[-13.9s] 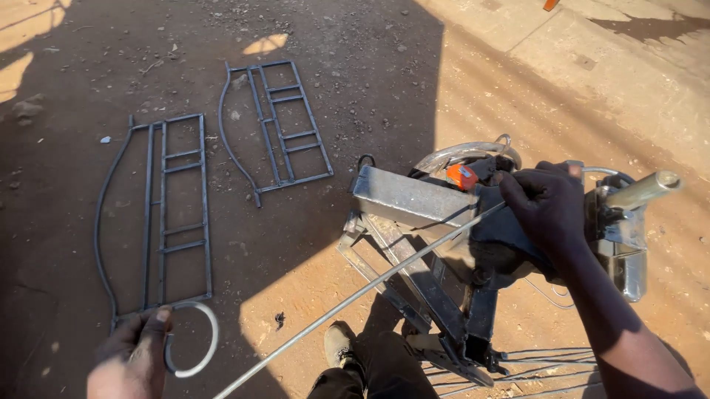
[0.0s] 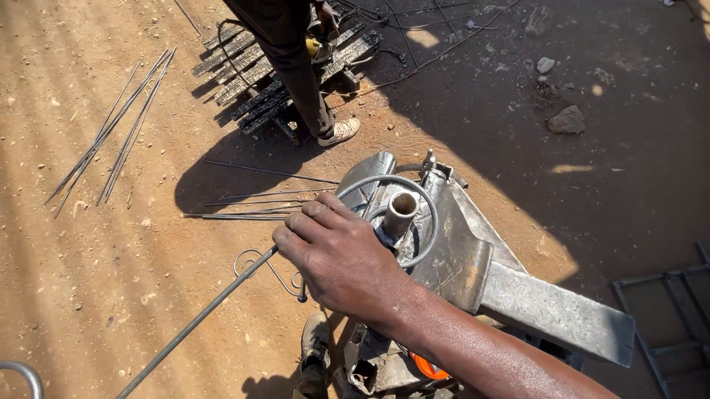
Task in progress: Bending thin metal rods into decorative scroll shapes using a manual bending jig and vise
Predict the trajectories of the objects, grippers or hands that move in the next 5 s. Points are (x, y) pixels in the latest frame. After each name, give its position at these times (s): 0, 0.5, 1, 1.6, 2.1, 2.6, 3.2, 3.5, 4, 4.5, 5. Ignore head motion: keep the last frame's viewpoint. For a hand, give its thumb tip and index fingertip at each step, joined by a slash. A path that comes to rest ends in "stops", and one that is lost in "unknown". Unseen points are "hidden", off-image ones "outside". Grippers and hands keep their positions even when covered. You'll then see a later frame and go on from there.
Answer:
thin metal rod with scrolled ends: (205, 313) (226, 331) (222, 325) (212, 350) (268, 382) (276, 396) outside outside outside (308, 395) outside
right hand: (290, 245)/(288, 240) (281, 255)/(290, 262) (430, 280)/(420, 268) (385, 154)/(352, 169) (398, 142)/(351, 165) (368, 201)/(352, 202) (371, 195)/(351, 189) (356, 185)/(340, 184) (352, 186)/(335, 191) (336, 210)/(337, 220) (334, 220)/(339, 222)

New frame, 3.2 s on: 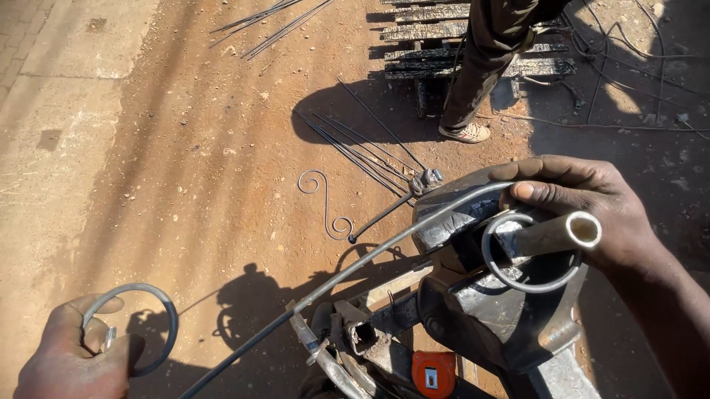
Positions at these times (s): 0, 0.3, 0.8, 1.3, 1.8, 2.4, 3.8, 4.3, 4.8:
thin metal rod with scrolled ends: (311, 299) (317, 308) (340, 318) (338, 304) (357, 335) (370, 359) (364, 330) (341, 288) (338, 293)
left hand: (134, 329)/(122, 317) (139, 380)/(119, 349) outside/(145, 384) outside/(147, 366) outside outside outside outside/(167, 395) outside/(160, 391)
right hand: (514, 190)/(496, 172) (512, 170)/(496, 160) (506, 169)/(484, 162) (469, 180)/(457, 190) (461, 187)/(462, 192) (469, 186)/(450, 188) (447, 185)/(442, 189) (444, 178)/(430, 168) (448, 199)/(431, 188)

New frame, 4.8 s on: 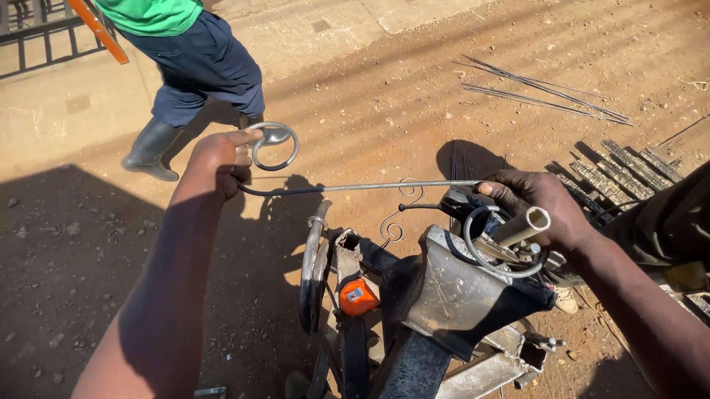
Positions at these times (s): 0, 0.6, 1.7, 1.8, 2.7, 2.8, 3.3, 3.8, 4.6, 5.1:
thin metal rod with scrolled ends: (372, 186) (364, 215) (414, 212) (333, 250) (371, 243) (372, 244) (366, 253) (368, 248) (415, 168) (418, 219)
left hand: (241, 160)/(259, 134) (182, 195)/(190, 188) unknown
right hand: (483, 201)/(480, 193) (478, 198)/(495, 208) (469, 185)/(465, 205) (461, 192)/(467, 209) (451, 192)/(465, 215) (449, 193)/(469, 214) (450, 184)/(466, 207) (522, 188)/(499, 195) (619, 204)/(580, 182) outside/(640, 146)

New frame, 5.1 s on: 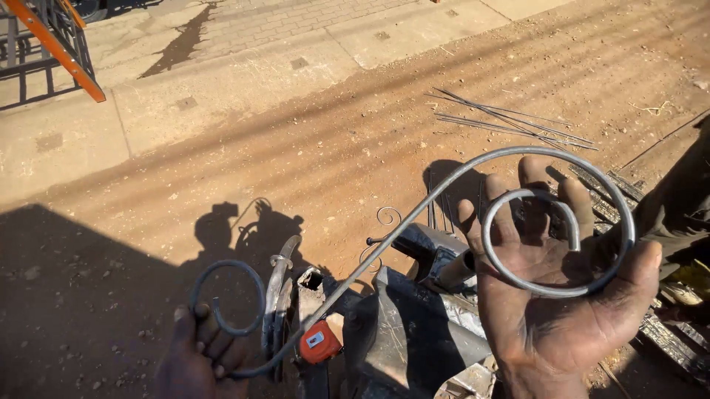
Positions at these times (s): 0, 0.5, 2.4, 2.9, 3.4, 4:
thin metal rod with scrolled ends: (372, 258) outside (349, 204) (368, 182) (378, 190) (382, 225)
right hand: (651, 247)/(567, 186) outside (334, 208)/(345, 205) (363, 185)/(368, 184) (372, 203)/(380, 196) (374, 233)/(383, 229)

